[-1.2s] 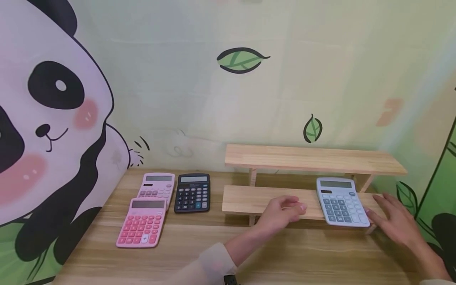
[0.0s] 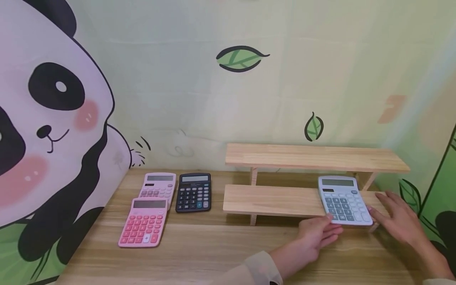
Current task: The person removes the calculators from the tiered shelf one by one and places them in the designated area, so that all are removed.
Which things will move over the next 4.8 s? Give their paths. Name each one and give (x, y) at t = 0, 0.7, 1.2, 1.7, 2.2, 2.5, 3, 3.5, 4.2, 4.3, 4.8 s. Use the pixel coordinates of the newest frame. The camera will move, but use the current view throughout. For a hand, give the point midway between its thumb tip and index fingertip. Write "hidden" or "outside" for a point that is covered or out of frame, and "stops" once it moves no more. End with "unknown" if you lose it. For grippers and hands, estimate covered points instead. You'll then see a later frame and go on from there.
light blue calculator: (344, 201) (336, 209) (336, 209) (320, 206) (298, 207) (272, 200) (232, 195) (197, 200) (188, 216) (189, 218) (188, 222)
left hand: (323, 211) (313, 219) (312, 211) (299, 211) (275, 208) (251, 202) (214, 197) (182, 201) (174, 216) (174, 218) (174, 222)

